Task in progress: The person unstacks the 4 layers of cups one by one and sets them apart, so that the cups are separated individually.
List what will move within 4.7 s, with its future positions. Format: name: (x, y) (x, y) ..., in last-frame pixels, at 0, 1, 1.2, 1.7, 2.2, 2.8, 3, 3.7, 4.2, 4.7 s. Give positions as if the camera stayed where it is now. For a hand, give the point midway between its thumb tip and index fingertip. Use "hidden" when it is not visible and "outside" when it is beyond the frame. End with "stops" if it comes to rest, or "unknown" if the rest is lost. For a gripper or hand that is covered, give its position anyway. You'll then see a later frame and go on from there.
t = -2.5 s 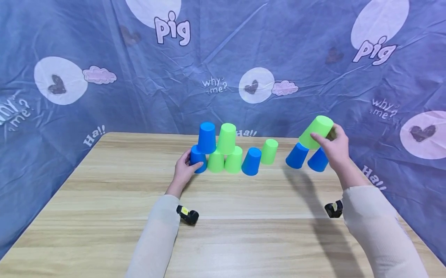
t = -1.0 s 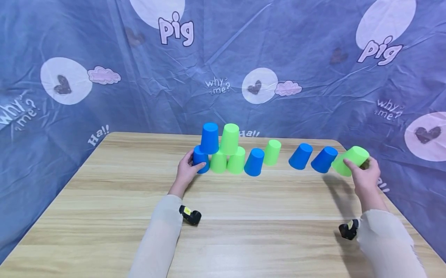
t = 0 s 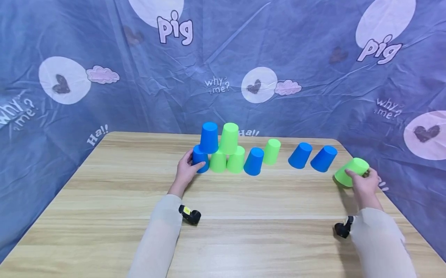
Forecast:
right hand: (364, 169) (370, 169) (375, 165) (376, 145) (353, 122) (317, 115) (303, 115) (267, 123) (246, 132) (235, 135)

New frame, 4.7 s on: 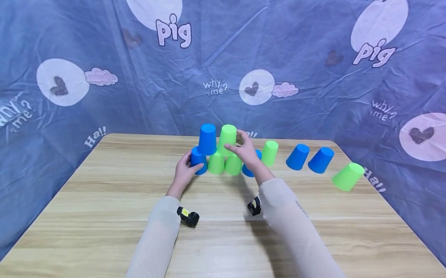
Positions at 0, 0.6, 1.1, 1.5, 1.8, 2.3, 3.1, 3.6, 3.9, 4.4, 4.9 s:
green plastic cup: (227, 140) (229, 139) (231, 138) (243, 132) (252, 128) (278, 129) (305, 138) (318, 150) (320, 158) (320, 166) (320, 170)

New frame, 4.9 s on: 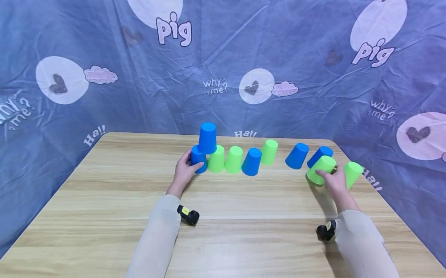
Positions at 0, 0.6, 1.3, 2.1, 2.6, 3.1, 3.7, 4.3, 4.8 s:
right hand: (333, 167) (334, 170) (336, 157) (325, 132) (302, 122) (277, 119) (247, 125) (223, 130) (215, 132)

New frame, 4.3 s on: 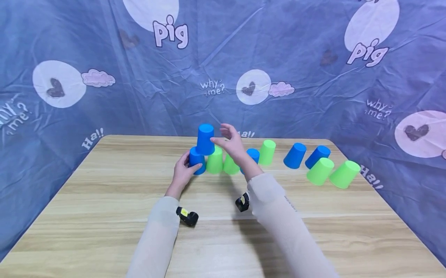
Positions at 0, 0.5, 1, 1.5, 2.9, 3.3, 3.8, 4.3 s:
blue plastic cup: (206, 139) (205, 139) (205, 139) (205, 139) (257, 129) (277, 139) (290, 150) (296, 157)
right hand: (220, 130) (212, 133) (210, 135) (211, 134) (265, 126) (285, 135) (299, 146) (307, 155)

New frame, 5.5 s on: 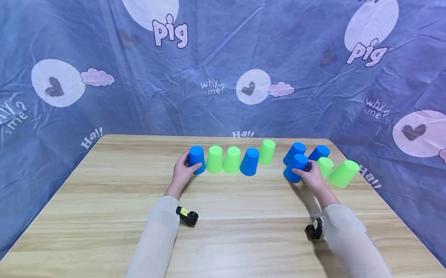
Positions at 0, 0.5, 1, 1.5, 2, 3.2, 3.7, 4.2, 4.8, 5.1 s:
right hand: (307, 165) (307, 165) (308, 159) (310, 148) (303, 136) (261, 148) (255, 153) (255, 155) (258, 152) (261, 152)

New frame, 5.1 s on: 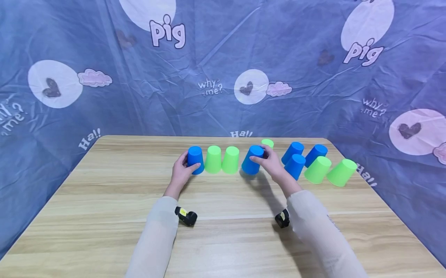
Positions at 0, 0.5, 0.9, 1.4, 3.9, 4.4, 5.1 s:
blue plastic cup: (253, 160) (260, 159) (269, 160) (289, 164) hidden hidden (362, 191)
right hand: (259, 151) (266, 151) (276, 151) (299, 154) unknown

